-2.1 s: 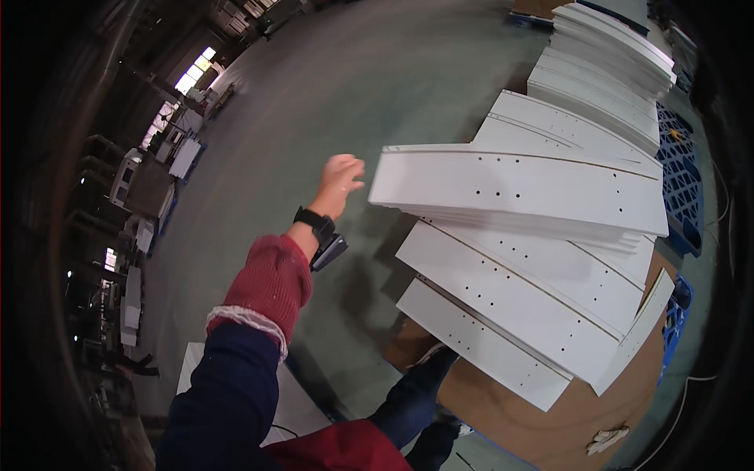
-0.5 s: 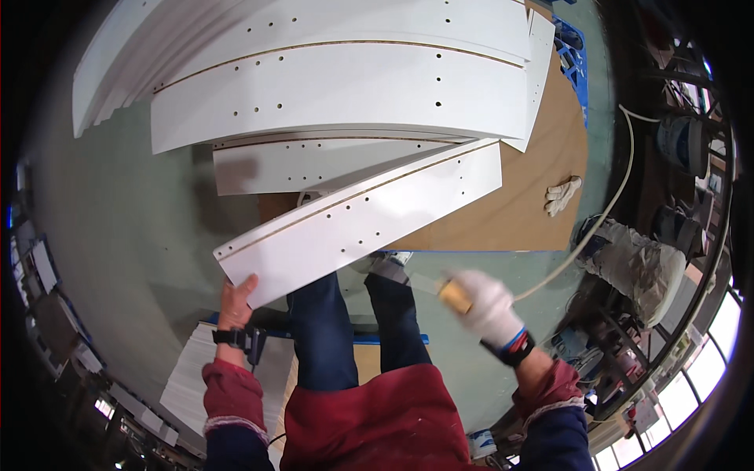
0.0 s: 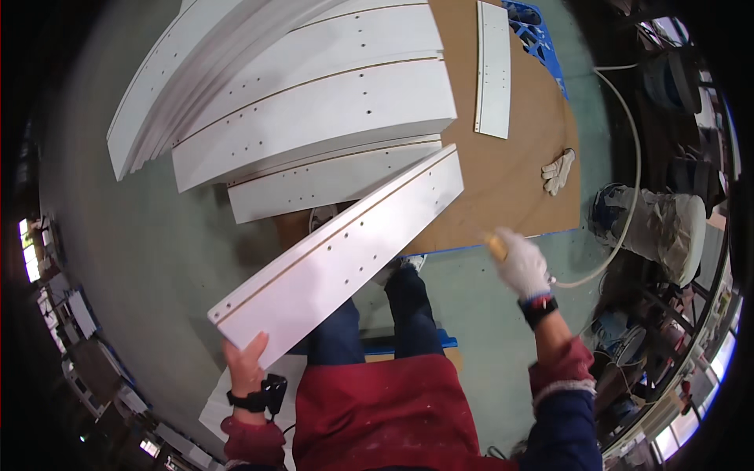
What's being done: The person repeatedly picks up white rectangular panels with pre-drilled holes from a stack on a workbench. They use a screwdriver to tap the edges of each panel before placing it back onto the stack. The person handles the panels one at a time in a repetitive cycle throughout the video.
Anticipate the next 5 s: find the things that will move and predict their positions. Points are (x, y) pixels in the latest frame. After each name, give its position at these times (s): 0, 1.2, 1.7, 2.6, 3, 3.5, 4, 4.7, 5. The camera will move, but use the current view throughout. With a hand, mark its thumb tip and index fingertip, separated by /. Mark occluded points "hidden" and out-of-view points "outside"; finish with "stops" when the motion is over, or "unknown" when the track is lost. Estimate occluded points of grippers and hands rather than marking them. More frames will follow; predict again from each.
yellow air blow gun with hose: (495, 245) (531, 307) (497, 302) (466, 294) (478, 298) (463, 270) (457, 274) (521, 377) (549, 341)
white drilled panel: (348, 250) (374, 339) (231, 79) (189, 25) stops
white drilled panel: (324, 185) (324, 185) (324, 185) (324, 185) (345, 194) (354, 214) (343, 241) (392, 349) (384, 332)
left hand: (260, 334)/(247, 310) (266, 387)/(259, 356) (136, 295)/(133, 267) (224, 220)/(210, 216) (262, 223)/(250, 224) (265, 267)/(267, 256) (257, 319)/(248, 296) (364, 382)/(360, 376) (322, 349)/(336, 332)
right hand: (493, 254)/(495, 234) (522, 308)/(528, 297) (494, 307)/(501, 298) (462, 298)/(469, 289) (474, 302)/(481, 291) (458, 277)/(456, 253) (503, 248)/(506, 233) (516, 371)/(515, 354) (543, 343)/(547, 329)

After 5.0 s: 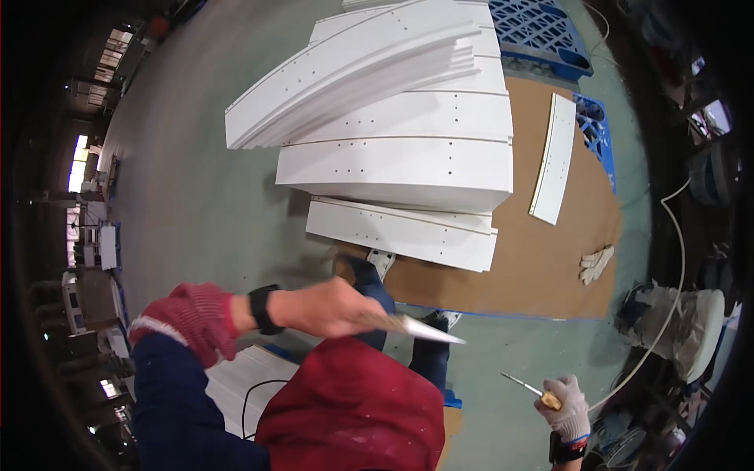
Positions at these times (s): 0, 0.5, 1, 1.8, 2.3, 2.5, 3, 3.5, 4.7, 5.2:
yellow air blow gun with hose: (548, 399) (550, 378) (500, 348) (494, 355) (463, 332) (512, 293) (518, 368) (487, 424) (485, 359) (489, 357)
white drilled panel: (418, 329) (324, 78) (314, 58) (270, 108) (270, 108) (270, 108) (270, 108) (270, 108) hidden hidden
white drilled panel: (399, 234) (399, 234) (399, 234) (395, 238) (397, 241) (400, 252) (407, 296) (409, 381) (305, 49) (304, 60)
left hand: (363, 330)/(381, 320) (212, 199)/(220, 185) (220, 134)/(227, 139) (325, 241)/(315, 235) (313, 275)/(317, 269) (317, 299)/(318, 286) (326, 348)/(330, 331) (346, 407)/(367, 403) (197, 153)/(205, 148) (217, 140)/(224, 140)
right hand: (542, 400)/(549, 388) (541, 386)/(549, 381) (493, 353)/(503, 349) (489, 358)/(498, 351) (466, 335)/(467, 315) (507, 297)/(514, 286) (512, 369)/(511, 349) (489, 423)/(485, 411) (483, 366)/(490, 360) (485, 363)/(495, 358)

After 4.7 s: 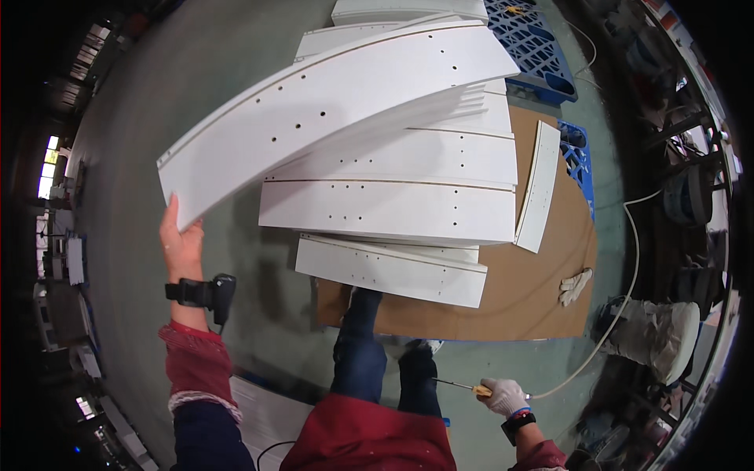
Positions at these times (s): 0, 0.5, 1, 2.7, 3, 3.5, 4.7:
yellow air blow gun with hose: (479, 390) (483, 387) (473, 387) (492, 366) (507, 424) (486, 415) (482, 403)
white drilled panel: (330, 94) (312, 97) (409, 97) stops
white drilled panel: (389, 272) (389, 272) (389, 272) (417, 307) (440, 363) (423, 401) (403, 189)
left hand: (170, 195)/(179, 187) (192, 175)/(199, 174) (279, 258)/(265, 257) (346, 349)/(338, 320) (373, 401)/(394, 388) (377, 438)/(395, 432) (285, 230)/(294, 229)
right hand: (479, 397)/(485, 390) (480, 393)/(489, 387) (471, 391)/(479, 385) (511, 366)/(516, 353) (506, 422)/(509, 405) (488, 425)/(493, 412) (480, 405)/(489, 401)

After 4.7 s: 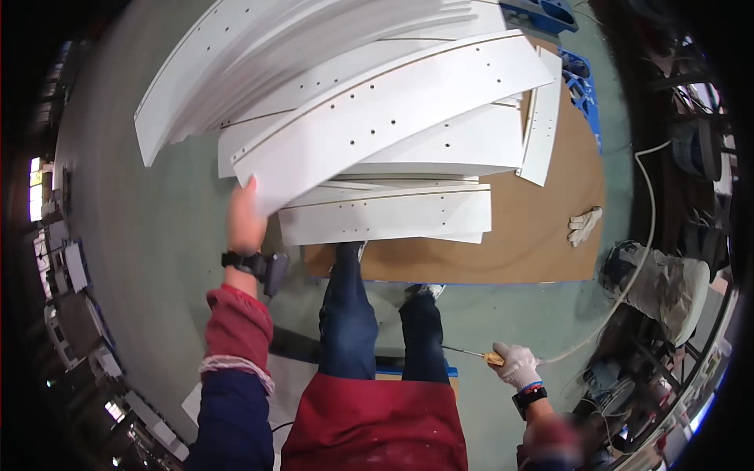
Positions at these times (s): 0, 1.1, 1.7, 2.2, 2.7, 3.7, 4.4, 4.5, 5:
yellow air blow gun with hose: (491, 358) (493, 332) (539, 271) (544, 323) (519, 410) (528, 353) (513, 340) (514, 337) (510, 334)
white drilled panel: (386, 214) (385, 232) (397, 251) (451, 285) (482, 374) (396, 113) (378, 107) stops
white drilled panel: hidden hidden (364, 208) (364, 208) (364, 208) (364, 208) (364, 208) (364, 208) (383, 225)
left hand: (248, 178)/(260, 176) (293, 255)/(292, 261) (300, 301)/(301, 286) (358, 343)/(354, 326) (421, 402)/(435, 392) (245, 201)/(246, 184) (216, 177)/(202, 173) (210, 191)/(198, 190) (296, 224)/(276, 223)
right hand: (489, 361)/(499, 356) (491, 333)/(494, 317) (527, 281)/(535, 265) (539, 328)/(543, 308) (522, 407)/(523, 397) (522, 355)/(528, 348) (509, 343)/(516, 336) (508, 340)/(516, 333) (506, 338)/(509, 327)

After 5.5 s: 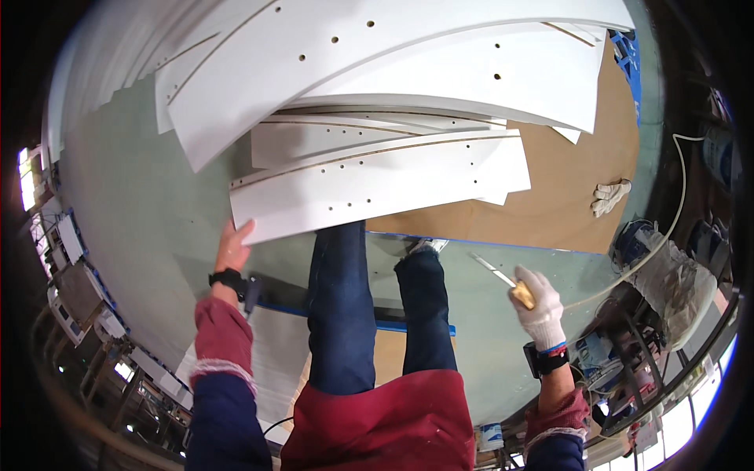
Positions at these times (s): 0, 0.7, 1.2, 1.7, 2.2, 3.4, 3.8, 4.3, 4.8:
yellow air blow gun with hose: (521, 293) (549, 299) (551, 357) (549, 338) (537, 355) (479, 316) (487, 317) (489, 289) (556, 261)
white drilled panel: (377, 183) (421, 243) (470, 303) (456, 304) (464, 318) (337, 28) stops
white drilled panel: (324, 141) (324, 141) (324, 141) (324, 141) (324, 141) (324, 141) (380, 158) (395, 173) (435, 222)
left hand: (249, 221)/(247, 209) (337, 318)/(331, 297) (437, 386)/(452, 375) (407, 375)/(432, 361) (218, 379)/(223, 325) (231, 178)/(224, 180) (272, 165)/(255, 159) (278, 191)/(280, 187) (339, 282)/(334, 252)
right hand: (510, 296)/(516, 275) (547, 310)/(555, 288) (546, 363)/(551, 352) (548, 345)/(552, 337) (533, 359)/(538, 353) (478, 319)/(488, 314) (485, 320)/(493, 313) (488, 290)/(491, 268) (547, 270)/(554, 250)

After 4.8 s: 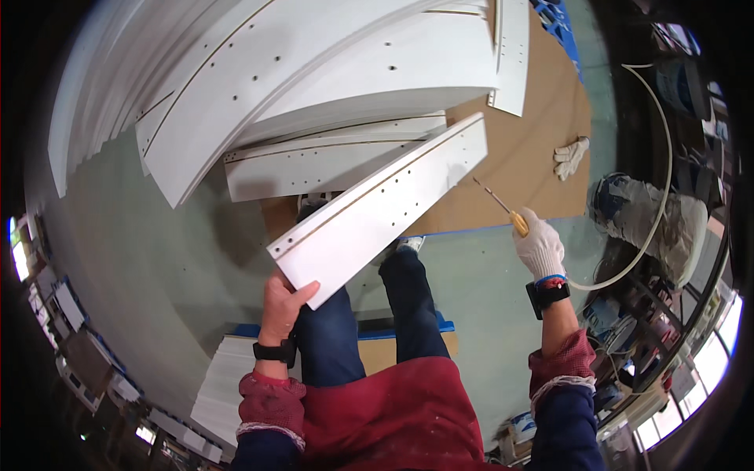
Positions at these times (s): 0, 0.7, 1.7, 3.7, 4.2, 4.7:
yellow air blow gun with hose: (517, 221) (575, 290) (532, 336) (486, 260) (509, 217) (548, 305)
white drilled panel: (383, 206) (490, 226) (453, 215) (266, 63) stops
white drilled panel: (324, 168) (324, 168) (324, 168) (364, 194) (379, 218) (461, 291)
left hand: (315, 281)/(307, 256) (434, 286)/(457, 259) (259, 320)/(250, 273) (268, 241)/(266, 234) (316, 288)/(307, 269) (438, 374)/(450, 359)
right hand: (510, 232)/(512, 211) (568, 289)/(571, 269) (528, 336)/(535, 330) (483, 259)/(483, 237) (505, 224)/(506, 199) (546, 315)/(546, 302)

